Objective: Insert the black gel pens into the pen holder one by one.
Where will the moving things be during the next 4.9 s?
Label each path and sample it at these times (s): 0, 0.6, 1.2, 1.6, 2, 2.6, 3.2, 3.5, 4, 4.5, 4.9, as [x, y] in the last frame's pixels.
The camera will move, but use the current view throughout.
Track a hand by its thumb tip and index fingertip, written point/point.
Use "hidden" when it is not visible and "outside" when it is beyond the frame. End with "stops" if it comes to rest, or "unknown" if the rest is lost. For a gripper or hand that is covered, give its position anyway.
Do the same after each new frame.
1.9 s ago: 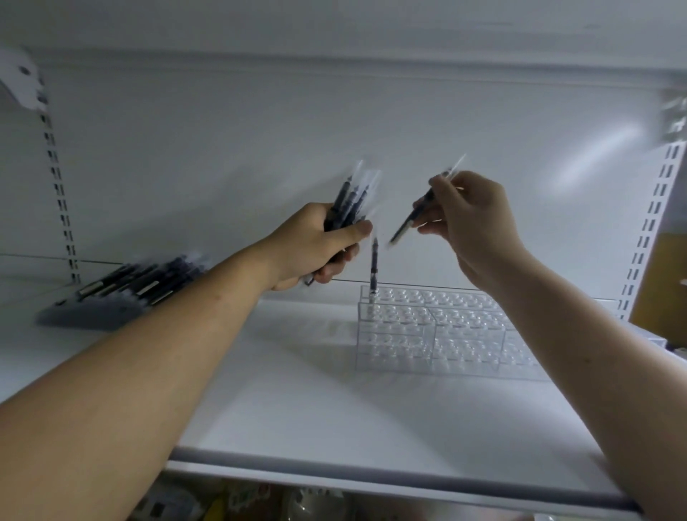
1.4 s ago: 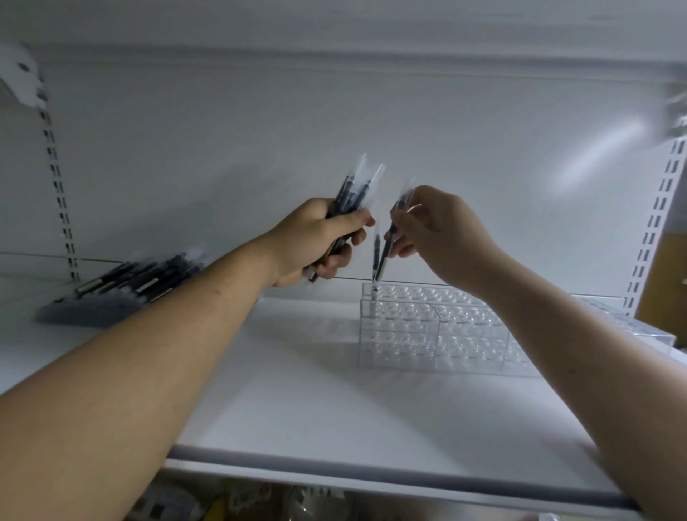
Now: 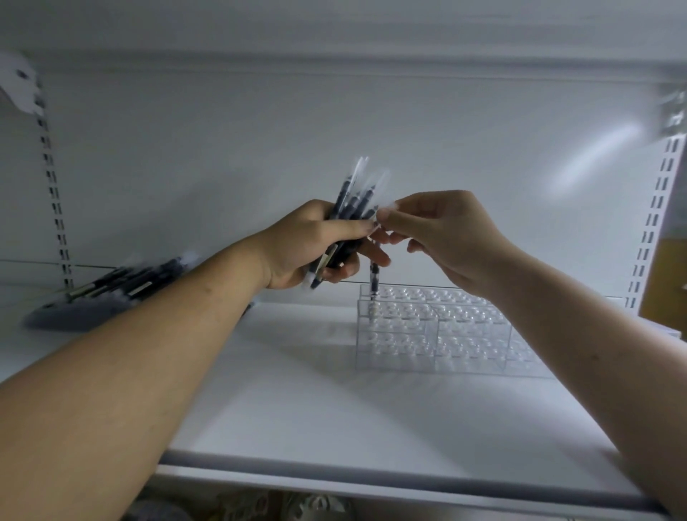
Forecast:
bunch of black gel pens: [346, 222] [332, 202] [335, 205] [339, 204] [335, 203] [341, 202] [340, 192] [335, 190] [339, 195] [333, 191] [339, 198]
black gel pen: [356, 238] [395, 232] [376, 272] stops
black gel pen: hidden hidden hidden [362, 222] [384, 210] [410, 229] [394, 256] [387, 269] stops
black gel pen: hidden hidden hidden hidden hidden hidden [361, 192] [362, 188] [371, 204] [426, 193] [400, 231]
left hand: [372, 227]/[375, 246] [351, 209]/[361, 226] [354, 213]/[358, 220] [366, 215]/[372, 229] [367, 214]/[373, 235] [354, 214]/[367, 223] [352, 204]/[365, 214] [351, 198]/[369, 208] [363, 205]/[373, 221] [356, 187]/[356, 222] [345, 198]/[357, 214]
right hand: [382, 213]/[384, 220] [413, 192]/[409, 198] [377, 238]/[383, 243] [390, 193]/[393, 210] [418, 176]/[407, 184] [430, 191]/[415, 194] [404, 220]/[389, 217] [392, 239]/[380, 217] [399, 186]/[401, 205] [443, 164]/[446, 167] [416, 202]/[419, 204]

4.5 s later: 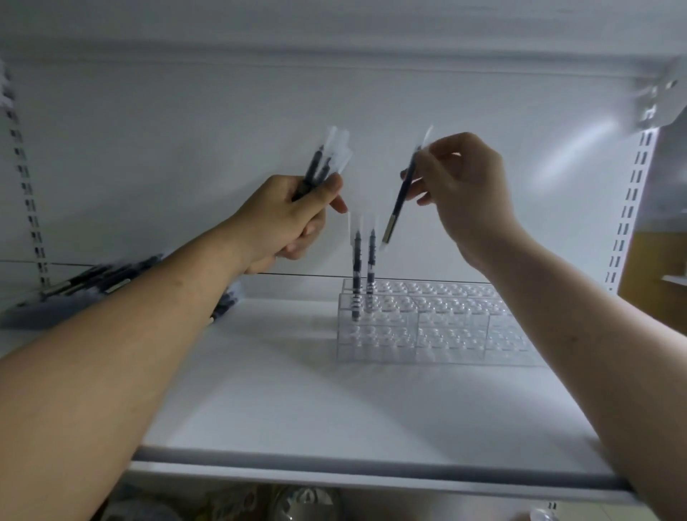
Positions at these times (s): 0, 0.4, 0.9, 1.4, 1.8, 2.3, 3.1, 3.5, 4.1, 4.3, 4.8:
bunch of black gel pens: [313, 185] [321, 192] [318, 176] [318, 177] [320, 179] [323, 185] [319, 175] [321, 176] [329, 181] stops
black gel pen: [407, 186] [382, 224] [385, 223] [378, 248] [375, 260] [373, 265] [373, 265] [373, 265] hidden hidden hidden
black gel pen: hidden hidden hidden hidden hidden [348, 202] [381, 177] [402, 218] [377, 253] stops
left hand: [336, 180]/[337, 216] [326, 192]/[339, 208] [326, 186]/[342, 197] [327, 186]/[341, 199] [343, 188]/[349, 204] [349, 190]/[353, 211] [330, 179]/[343, 203] [327, 184]/[347, 203] [335, 191]/[351, 211] stops
right hand: [423, 156]/[426, 160] [397, 196]/[401, 198] [402, 198]/[404, 198] [386, 231]/[393, 231] [385, 237]/[391, 239] [376, 195]/[377, 193] [436, 157]/[419, 154] [425, 177]/[407, 176] [389, 208]/[383, 217] [389, 208]/[380, 212] [391, 201]/[373, 198]

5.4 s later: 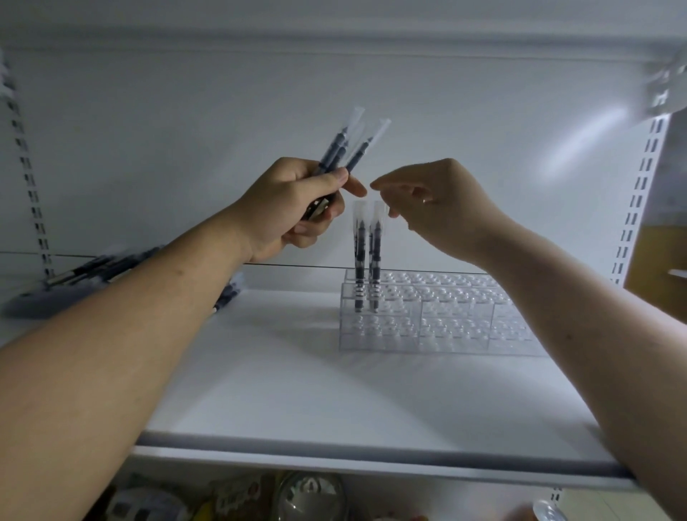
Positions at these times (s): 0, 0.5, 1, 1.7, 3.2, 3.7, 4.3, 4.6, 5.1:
bunch of black gel pens: [333, 168] [343, 184] [334, 164] [336, 166] hidden hidden hidden hidden hidden
black gel pen: [352, 164] [374, 181] [409, 196] [391, 238] [387, 247] [387, 247] [387, 247] [387, 247] hidden
black gel pen: hidden hidden hidden hidden [424, 187] [394, 237] [400, 235] [392, 240] [389, 255]
left hand: [338, 179]/[355, 200] [354, 195]/[372, 214] [338, 168]/[350, 190] [335, 171]/[350, 192] [338, 177]/[355, 194] [334, 170]/[349, 191] [335, 171]/[350, 192] stops
right hand: [392, 186]/[373, 183] [400, 155]/[396, 174] [424, 169]/[415, 180] [393, 223]/[397, 223] [455, 147]/[439, 143] [407, 198]/[399, 203] [413, 208]/[411, 206] [402, 208]/[398, 204] [389, 221]/[386, 207]

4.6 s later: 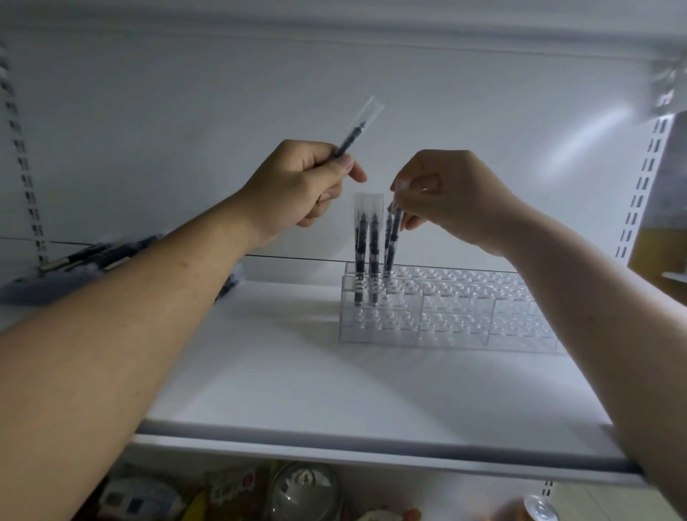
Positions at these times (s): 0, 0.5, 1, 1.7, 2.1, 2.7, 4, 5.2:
black gel pen: [394, 233] [391, 249] [391, 249] [391, 249] hidden hidden hidden hidden
black gel pen: [346, 145] [347, 149] [377, 162] [410, 203] [394, 233] [394, 233] hidden hidden
left hand: [340, 163]/[354, 185] [340, 166]/[355, 186] [362, 176]/[367, 200] [367, 188]/[371, 175] [366, 183]/[370, 174] [366, 185]/[369, 182] [230, 254]/[201, 239] [238, 298]/[210, 282]
right hand: [404, 201]/[401, 197] [391, 214]/[388, 200] [397, 147]/[395, 152] [413, 166]/[416, 148] [391, 206]/[398, 186] [390, 209]/[394, 189] [202, 185]/[201, 178] [254, 196]/[252, 209]

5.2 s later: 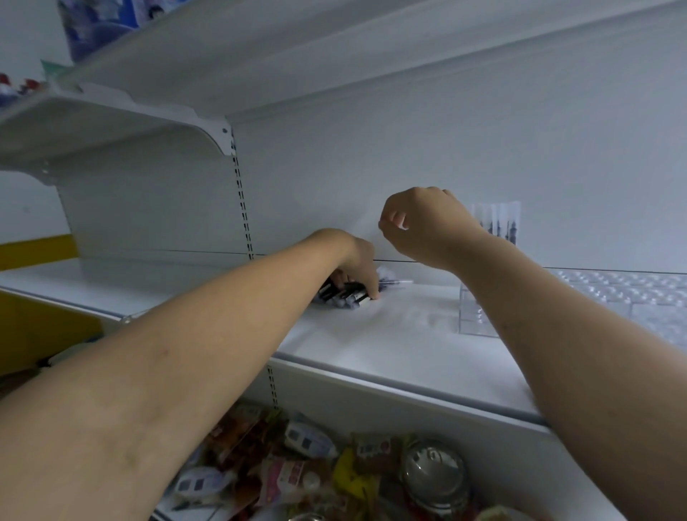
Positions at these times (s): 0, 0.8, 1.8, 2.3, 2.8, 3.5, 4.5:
bunch of black gel pens: [352, 288] [371, 226] [510, 173] [490, 186] [485, 171] [492, 172] [502, 182]
black gel pen: hidden hidden [540, 183] [595, 170] [538, 227] [525, 256] [525, 253]
left hand: [377, 296]/[357, 283] [395, 233]/[399, 236] [539, 200]/[541, 205] [516, 207]/[525, 220] [505, 162]/[519, 194] [509, 177]/[519, 189] [527, 198]/[531, 209]
right hand: [388, 218]/[386, 227] [451, 111]/[447, 127] [543, 171]/[539, 193] [622, 135]/[603, 148] [548, 208]/[546, 214] [531, 235]/[533, 247] [551, 172]/[548, 188]

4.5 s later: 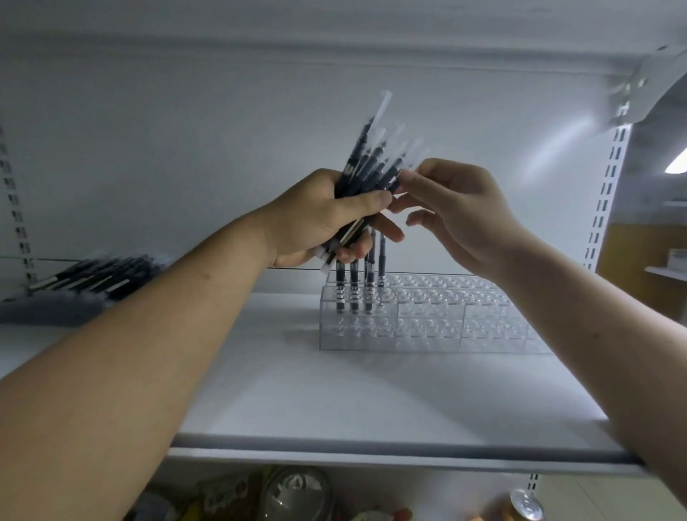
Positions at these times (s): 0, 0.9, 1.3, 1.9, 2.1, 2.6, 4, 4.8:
bunch of black gel pens: [361, 183] [357, 176] [358, 177] [359, 179] [360, 181] [358, 182] [354, 169] [355, 169]
black gel pen: [385, 197] [397, 225] [383, 247] [382, 254] [382, 260] [384, 257] hidden hidden
black gel pen: hidden [379, 179] [382, 180] [384, 186] [384, 187] [383, 188] [388, 248] [386, 262]
left hand: [383, 201]/[387, 213] [374, 189]/[379, 206] [377, 192]/[382, 209] [378, 196]/[384, 212] [379, 198]/[383, 214] [377, 204]/[389, 210] [371, 191]/[386, 200] [371, 198]/[391, 201]
right hand: [404, 176]/[400, 193] [409, 204]/[401, 206] [390, 231]/[386, 236] [388, 230]/[389, 245] [385, 244]/[393, 255] [411, 188]/[406, 190] [389, 236]/[397, 243] [383, 267]/[395, 272]

